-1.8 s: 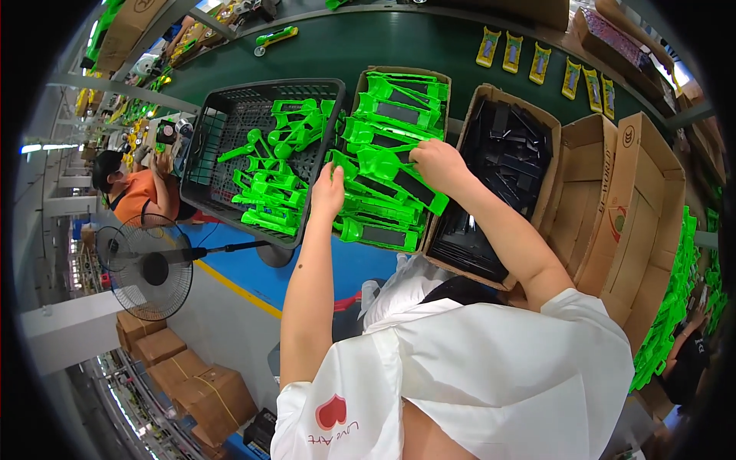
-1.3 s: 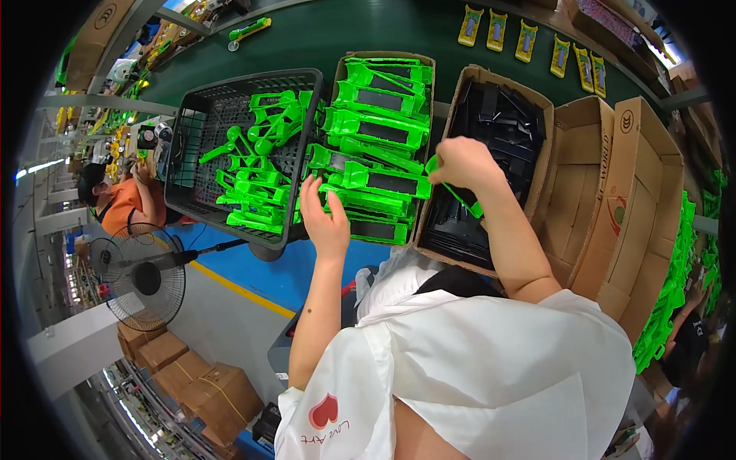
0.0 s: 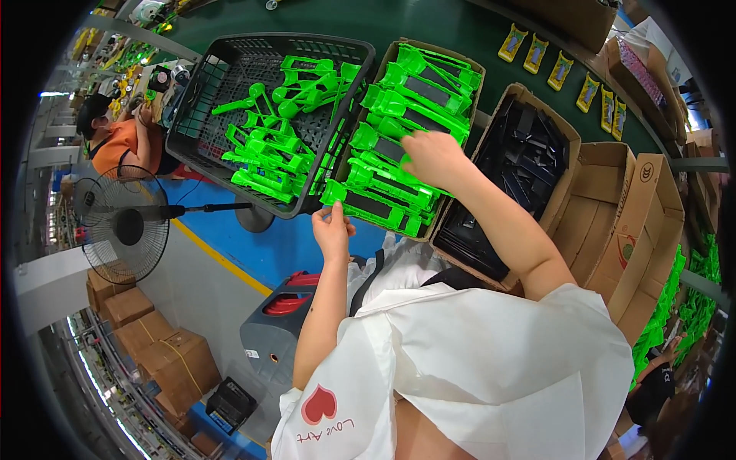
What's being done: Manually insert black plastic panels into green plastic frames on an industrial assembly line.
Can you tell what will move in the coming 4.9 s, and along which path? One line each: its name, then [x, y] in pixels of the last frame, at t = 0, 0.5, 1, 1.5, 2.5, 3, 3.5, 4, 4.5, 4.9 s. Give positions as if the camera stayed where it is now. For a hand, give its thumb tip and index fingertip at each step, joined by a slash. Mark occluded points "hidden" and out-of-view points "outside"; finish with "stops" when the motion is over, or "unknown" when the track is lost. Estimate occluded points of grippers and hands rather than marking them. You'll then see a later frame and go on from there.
cardboard tray full of green assemblies: [408, 140] [408, 140] [409, 139] [408, 140] [411, 147] [410, 147] [409, 147] [408, 148] [407, 150] [397, 181]
green frame with black panel fitted: [385, 147] [399, 165] [377, 146] [375, 146] [382, 164] [383, 167] [387, 168] [398, 174] [398, 174] hidden
left hand: [335, 201]/[332, 209] [338, 200]/[334, 205] [381, 226]/[381, 215] [381, 226]/[383, 218] [386, 240]/[391, 225] [384, 241]/[390, 229] [383, 241]/[389, 229] [383, 242]/[388, 229] [384, 242]/[389, 228] [351, 272]/[356, 258]
right hand: [410, 161]/[413, 156] [390, 138]/[391, 137] [471, 62]/[481, 52] [397, 149]/[401, 151] [342, 153]/[346, 146] [343, 167]/[348, 151] [349, 167]/[355, 158] [380, 144]/[393, 146] [398, 151]/[419, 142] [444, 80]/[456, 88]

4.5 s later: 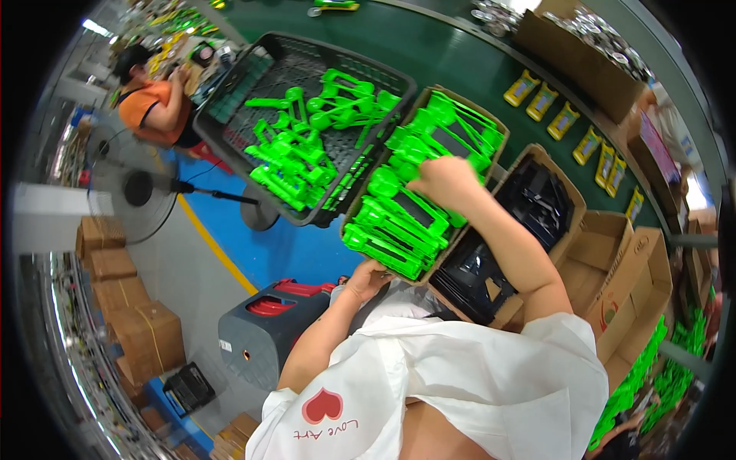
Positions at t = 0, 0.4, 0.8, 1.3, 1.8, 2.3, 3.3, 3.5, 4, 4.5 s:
cardboard tray full of green assemblies: [423, 186] [407, 213] [385, 232] [336, 245] [186, 40] outside hidden hidden hidden hidden
empty cardboard tray: [630, 299] [630, 299] [630, 299] [630, 299] [630, 299] [630, 299] [630, 299] [630, 299] [605, 315] [589, 246]
left hand: [381, 267]/[389, 255] [344, 289]/[352, 276] [321, 300]/[332, 282] [245, 325]/[265, 304] [24, 249]/[45, 205] [70, 91]/[134, 64] unknown
right hand: [417, 185]/[437, 181] [473, 128]/[481, 137] [458, 152]/[460, 163] [476, 156]/[456, 164] unknown

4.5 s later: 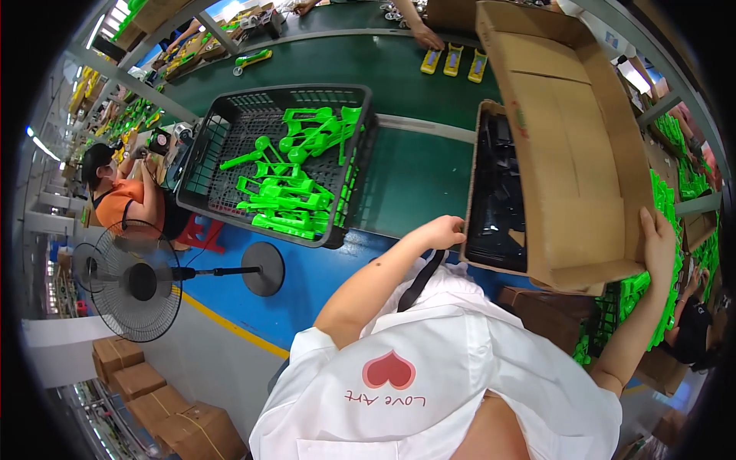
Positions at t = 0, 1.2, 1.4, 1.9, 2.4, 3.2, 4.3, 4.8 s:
empty cardboard tray: [566, 149] [418, 174] [413, 173] [408, 174] [402, 168] stops
green plastic frame: [243, 158] [255, 162] [283, 155] [287, 151] [283, 138] [346, 166] [314, 150] [332, 149]
black plastic panel: hidden hidden hidden hidden [503, 211] [492, 186] [369, 192] [369, 190]
left hand: [458, 239]/[458, 219] [256, 178]/[249, 158] [289, 178]/[287, 171] [296, 173]/[293, 168] [275, 162]/[258, 135] [319, 148]/[319, 141] [308, 176]/[311, 167] [341, 175]/[329, 168]
right hand: [641, 208]/[641, 212] [452, 240]/[467, 235] [451, 238]/[466, 233] [448, 237]/[462, 234] [499, 211]/[507, 212] [484, 199]/[483, 202] [377, 194]/[379, 201] [373, 197]/[378, 195]

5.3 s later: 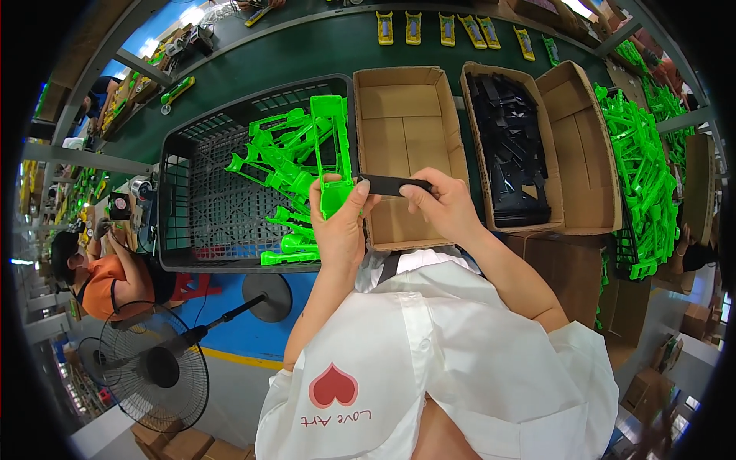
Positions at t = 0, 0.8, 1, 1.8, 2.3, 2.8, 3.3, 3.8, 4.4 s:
green plastic frame: [332, 155] [309, 167] [311, 169] [332, 166] [375, 201] [388, 218] [402, 219] [419, 216] [394, 95]
black plastic panel: [396, 186] [374, 177] [377, 179] [397, 191] [413, 206] [402, 215] [410, 217] [428, 214] [398, 93]
left hand: [361, 185]/[339, 177] [345, 191]/[322, 184] [352, 194]/[327, 188] [368, 201]/[341, 190] [354, 211]/[355, 202] [366, 217]/[370, 213] [375, 218]/[380, 214] [409, 219]/[395, 220] [380, 157]/[377, 143]
right hand: [405, 192]/[408, 190] [401, 195]/[421, 154] [405, 190]/[413, 159] [420, 186]/[421, 189] [435, 200]/[440, 206] [421, 210]/[433, 215] [426, 211]/[444, 210] [419, 228]/[444, 208] [500, 183]/[510, 180]

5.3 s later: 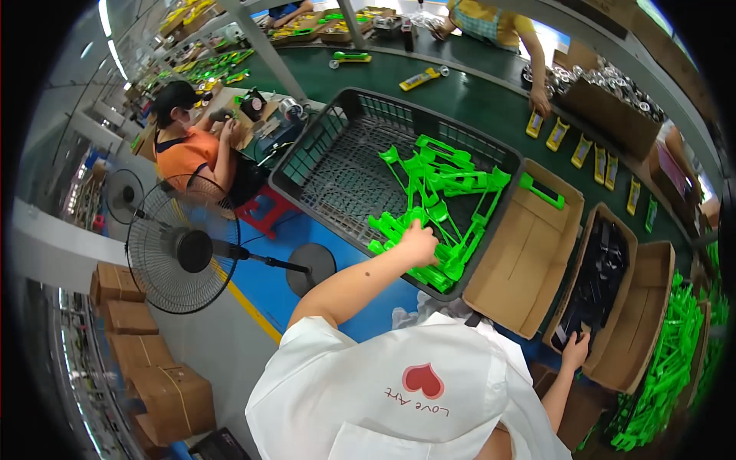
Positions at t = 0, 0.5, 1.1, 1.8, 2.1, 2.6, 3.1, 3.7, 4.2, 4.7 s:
green plastic frame: [414, 230] [408, 223] [468, 213] [494, 238] [484, 278] [482, 281] [488, 282] [520, 307] [545, 211] [545, 211]
black plastic panel: [572, 333] [579, 329] [535, 267] [517, 280] [500, 282] [496, 284] [496, 282] [528, 309] [548, 215] [548, 215]
black plastic panel: hidden hidden hidden hidden hidden hidden hidden hidden [565, 328] [569, 305]
left hand: [427, 252]/[425, 244] [401, 223]/[409, 215] [442, 238]/[452, 245] [475, 257]/[481, 253] [469, 271]/[472, 270] [466, 271]/[470, 270] [473, 272]/[477, 269] [511, 304]/[506, 295] [505, 276]/[511, 259] [401, 198]/[384, 186]
right hand: [574, 330]/[580, 332] [589, 326]/[589, 328] [536, 280]/[535, 276] [527, 284]/[525, 285] [513, 288]/[512, 290] [508, 289]/[509, 294] [513, 284]/[527, 289] [521, 308]/[535, 307] [560, 335]/[569, 331] [562, 304]/[563, 303]

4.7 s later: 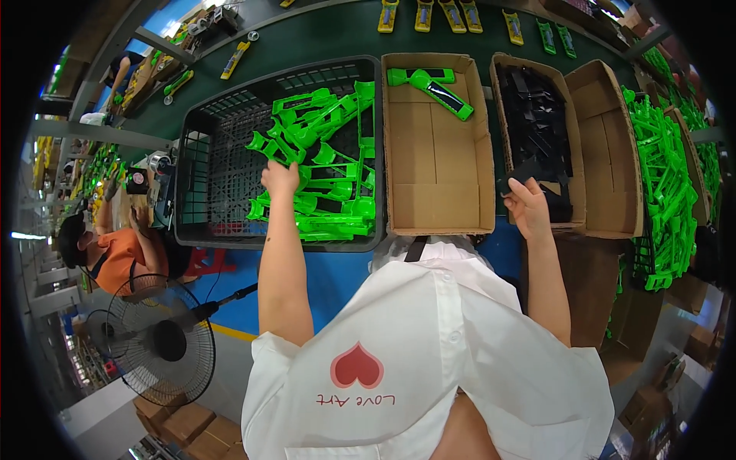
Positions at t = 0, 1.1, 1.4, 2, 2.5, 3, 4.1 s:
green plastic frame: [277, 152] [423, 160] [427, 164] [406, 189] [405, 198] [398, 195] [439, 109]
black plastic panel: [519, 177] [434, 177] [444, 178] [425, 192] [421, 199] [408, 193] [438, 111]
left hand: [295, 167]/[275, 166] [403, 174]/[415, 175] [425, 187]/[426, 175] [381, 195]/[387, 190] [379, 201]/[384, 195] [373, 204]/[381, 195] [414, 122]/[428, 101]
right hand: [511, 180]/[511, 177] [432, 183]/[439, 185] [447, 179]/[449, 183] [442, 187]/[438, 191] [436, 197]/[440, 202] [424, 193]/[453, 179] [499, 179]/[503, 173]

